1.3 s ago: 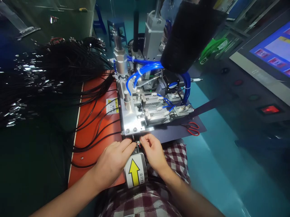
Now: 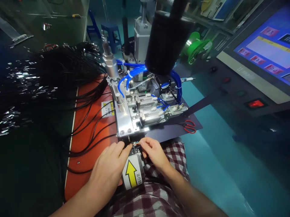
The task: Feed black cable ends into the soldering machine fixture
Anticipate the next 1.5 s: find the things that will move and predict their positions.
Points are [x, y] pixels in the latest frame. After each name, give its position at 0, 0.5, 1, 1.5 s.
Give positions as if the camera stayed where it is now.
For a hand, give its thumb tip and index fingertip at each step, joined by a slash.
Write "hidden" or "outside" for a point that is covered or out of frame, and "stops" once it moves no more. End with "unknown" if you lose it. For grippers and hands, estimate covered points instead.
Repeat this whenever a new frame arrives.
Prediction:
black cable with stripped wire ends: [84, 172] [85, 173] [81, 178] [64, 195]
left hand: [118, 162]/[132, 145] [121, 158]/[131, 145] [123, 154]/[132, 146] [108, 166]/[117, 150]

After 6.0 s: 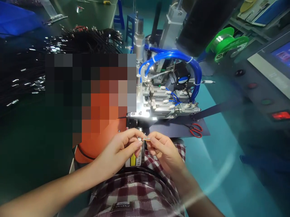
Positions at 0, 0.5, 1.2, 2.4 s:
black cable with stripped wire ends: [88, 157] [86, 154] [83, 151] [82, 154]
left hand: [144, 141]/[148, 140] [143, 134]/[145, 135] [138, 132]/[141, 133] [140, 134]/[136, 139]
right hand: [150, 138]/[150, 144] [146, 136]/[146, 141] [142, 134]/[142, 139] [144, 134]/[143, 139]

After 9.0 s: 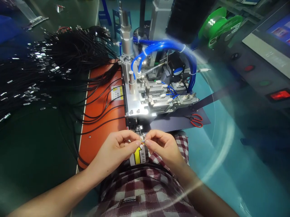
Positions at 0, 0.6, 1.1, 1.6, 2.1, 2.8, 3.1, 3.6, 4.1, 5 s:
black cable with stripped wire ends: [86, 163] [86, 163] [86, 163] [87, 163] [87, 162] [93, 147] [94, 142] [94, 141] stops
left hand: [143, 140]/[142, 146] [146, 148]/[143, 153] [143, 140]/[140, 146] [142, 141]/[139, 148] [143, 140]/[141, 146] [132, 132]/[138, 130] [131, 132]/[139, 128] stops
right hand: [145, 141]/[147, 144] [146, 144]/[148, 146] [144, 142]/[146, 145] [146, 139]/[147, 142] [143, 138]/[145, 143] [144, 125]/[147, 129] stops

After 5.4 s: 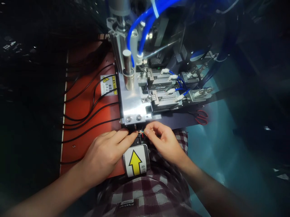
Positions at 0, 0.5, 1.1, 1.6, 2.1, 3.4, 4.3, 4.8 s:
black cable with stripped wire ends: [76, 161] [76, 160] [71, 164] [70, 164] [65, 164] hidden [63, 175] [71, 146]
left hand: [128, 142]/[137, 134] [128, 141]/[136, 135] [128, 142]/[136, 135] [127, 140]/[136, 137] [123, 141]/[135, 136] [120, 144]/[138, 136] [108, 156]/[117, 139] [107, 155]/[118, 137]
right hand: [145, 130]/[146, 135] [145, 129]/[146, 135] [144, 129]/[143, 133] [145, 127]/[147, 134] [145, 132]/[146, 138] [139, 129]/[140, 136] [145, 127]/[144, 135] [143, 129]/[144, 134]

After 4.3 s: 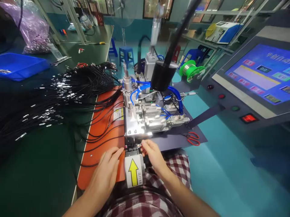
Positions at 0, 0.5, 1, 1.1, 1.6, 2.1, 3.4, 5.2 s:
black cable with stripped wire ends: [92, 166] [98, 149] [101, 149] [102, 149] [99, 151] [98, 151] [96, 145] [96, 145]
left hand: [117, 161]/[124, 149] [116, 161]/[124, 148] [129, 155]/[137, 147] [129, 154]/[137, 146] [114, 165]/[120, 150] [115, 165]/[120, 150] [84, 214]/outside [136, 162]/[135, 164]
right hand: [142, 140]/[142, 148] [141, 141]/[142, 147] [142, 140]/[142, 147] [141, 141]/[142, 147] [140, 141]/[141, 147] [151, 143]/[149, 150] [159, 151]/[159, 158] [137, 157]/[142, 164]

